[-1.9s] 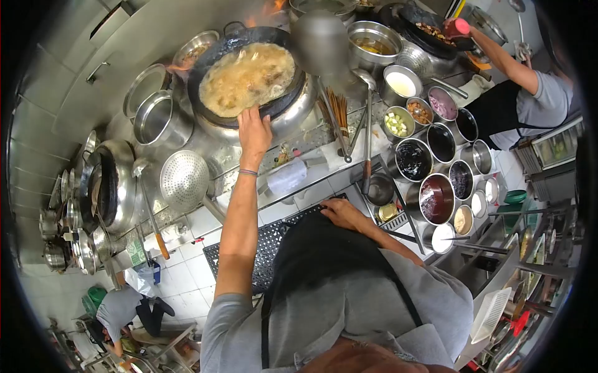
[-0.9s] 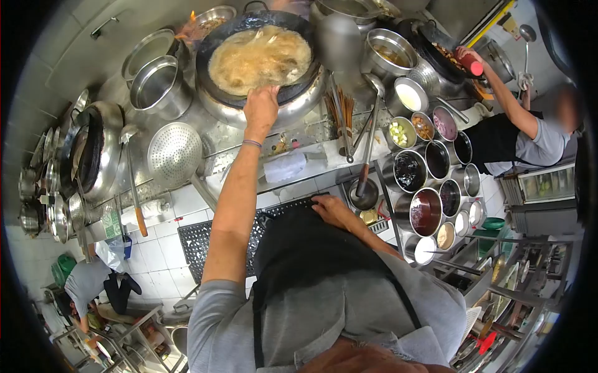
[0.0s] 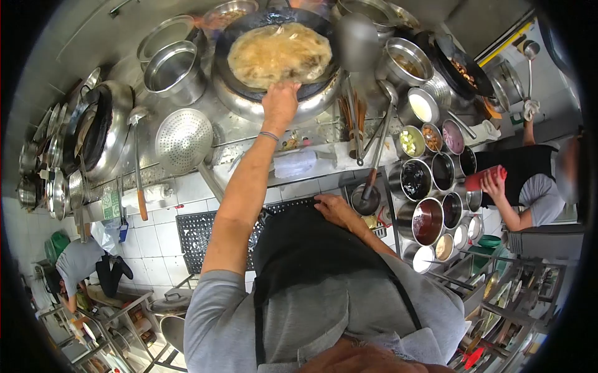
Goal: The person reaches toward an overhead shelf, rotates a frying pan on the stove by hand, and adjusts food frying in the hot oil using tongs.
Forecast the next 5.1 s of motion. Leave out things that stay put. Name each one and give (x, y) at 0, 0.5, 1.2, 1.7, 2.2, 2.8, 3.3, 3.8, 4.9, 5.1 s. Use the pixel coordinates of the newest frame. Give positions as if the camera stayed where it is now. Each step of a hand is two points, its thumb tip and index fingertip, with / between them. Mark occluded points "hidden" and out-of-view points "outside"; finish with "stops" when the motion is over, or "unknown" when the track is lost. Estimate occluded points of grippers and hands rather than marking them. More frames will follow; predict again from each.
black wok: (278, 55) (274, 53) (281, 54) (288, 52) (293, 51) (294, 52) (297, 51) stops

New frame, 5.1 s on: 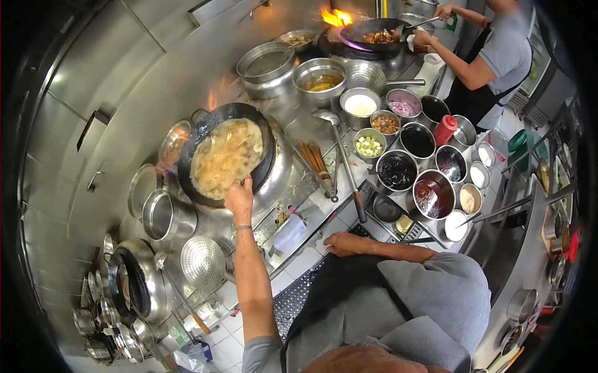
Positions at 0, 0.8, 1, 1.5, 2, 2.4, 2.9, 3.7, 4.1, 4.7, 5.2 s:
black wok: (226, 155) (226, 156) (225, 156) (222, 158) (218, 162) (212, 172) (213, 170) (219, 164) (220, 160) (222, 158) (224, 156)
left hand: (249, 176)/(243, 186) (257, 197)/(236, 184) (257, 199)/(234, 185) (257, 200)/(234, 185) (254, 201)/(234, 186) (253, 205)/(234, 189) (242, 182)/(239, 186) (246, 176)/(246, 181) stops
right hand: (328, 251)/(328, 247) (328, 252)/(327, 248) (326, 253)/(326, 248) (327, 253)/(326, 248) (326, 252)/(322, 246) (332, 216)/(328, 213) (339, 215)/(336, 213) (333, 224)/(329, 222) (332, 233)/(330, 232) stops

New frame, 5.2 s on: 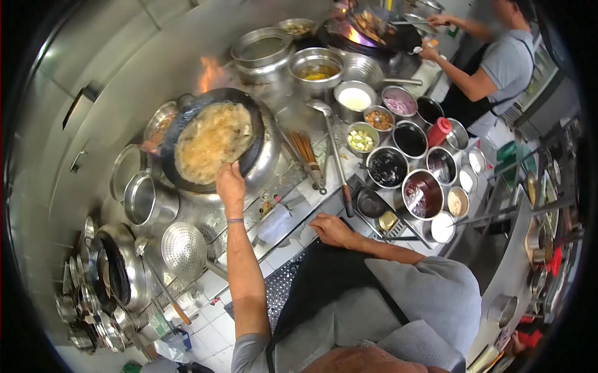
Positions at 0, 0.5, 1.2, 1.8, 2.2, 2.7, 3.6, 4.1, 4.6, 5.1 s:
long metal tongs: (308, 161) (308, 161) (308, 161) (308, 161) (308, 161) (308, 161) (308, 161) (308, 161) (310, 157) (302, 149)
left hand: (235, 163)/(232, 169) (237, 162)/(233, 168) (237, 162)/(231, 163) (241, 182)/(225, 167) (239, 185)/(222, 169) (242, 186)/(222, 171) (237, 160)/(236, 169) (234, 162)/(232, 171) (234, 170)/(227, 167) (261, 244)/(261, 238)
right hand: (315, 227)/(313, 226) (323, 224)/(321, 222) (347, 225)/(344, 223) (329, 226)/(328, 226) (307, 234)/(306, 233) (304, 232)/(302, 231) (303, 226)/(300, 225) (320, 203)/(318, 200) (310, 178)/(321, 163) (306, 175)/(320, 160)

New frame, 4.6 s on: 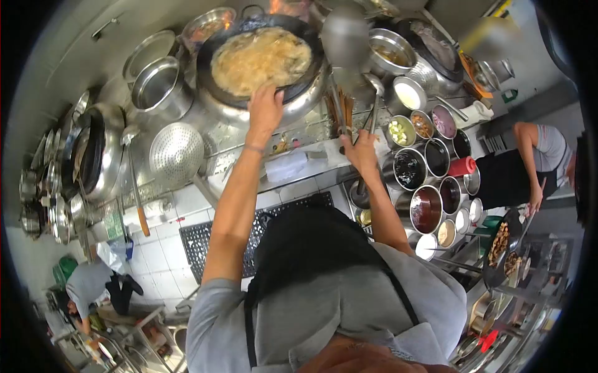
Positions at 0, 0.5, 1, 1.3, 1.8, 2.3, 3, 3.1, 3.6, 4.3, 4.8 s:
long metal tongs: (353, 121) (345, 111) (365, 119) (389, 116) (395, 72) (343, 53) (291, 50) (289, 47) (257, 39) (265, 48) (309, 58)
left hand: (282, 94)/(276, 88) (270, 179)/(272, 174) (282, 187)/(287, 185) (285, 192)/(289, 191) (256, 196)/(260, 193) (244, 194)/(248, 189) (239, 209)/(241, 203) (237, 210)/(240, 203) (242, 205)/(244, 198) (224, 214)/(228, 209) (228, 201)/(232, 196)
right hand: (344, 140)/(360, 132) (339, 136)/(356, 129) (355, 160)/(375, 141) (362, 158)/(378, 139) (373, 119)/(374, 115) (361, 68)/(377, 61) (309, 54)/(313, 50) (309, 52)/(316, 47) (281, 49)/(286, 46) (292, 56)/(297, 52) (336, 74)/(351, 68)

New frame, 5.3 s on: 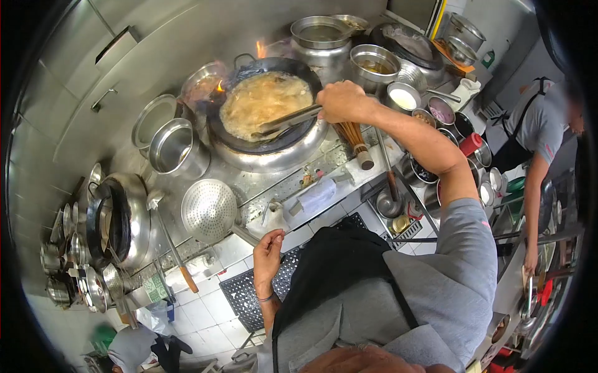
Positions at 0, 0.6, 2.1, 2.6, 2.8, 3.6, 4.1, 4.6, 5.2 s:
long metal tongs: (294, 118) (290, 104) (314, 81) (308, 91) (306, 93) (258, 95) (293, 77) (310, 119) (203, 196)
left hand: (280, 237)/(282, 232) (276, 242)/(278, 238) (294, 237)/(295, 231) (294, 246)/(295, 240) (294, 245)/(294, 238) (302, 234)/(302, 228) (286, 252)/(286, 246) (336, 192)/(342, 200) (280, 252)/(287, 258)
right hand: (327, 114)/(331, 105) (324, 99)/(327, 93) (337, 85)/(346, 77) (321, 94)/(331, 90) (325, 92)/(333, 91) (278, 104)/(286, 98) (314, 87)/(323, 82) (327, 136)/(312, 148) (234, 207)/(224, 226)

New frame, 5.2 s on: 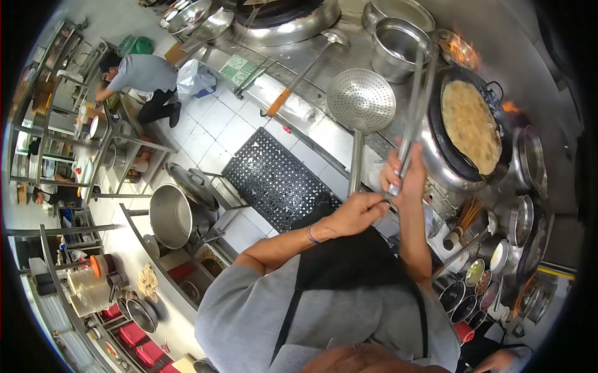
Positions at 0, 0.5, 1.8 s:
long metal tongs: (417, 107) (297, 80) (325, 79)
left hand: (386, 205)/(378, 213) (287, 149)/(295, 147) (359, 171)/(355, 166)
right hand: (420, 146)/(395, 138) (354, 143)/(343, 137) (376, 221)/(375, 218)

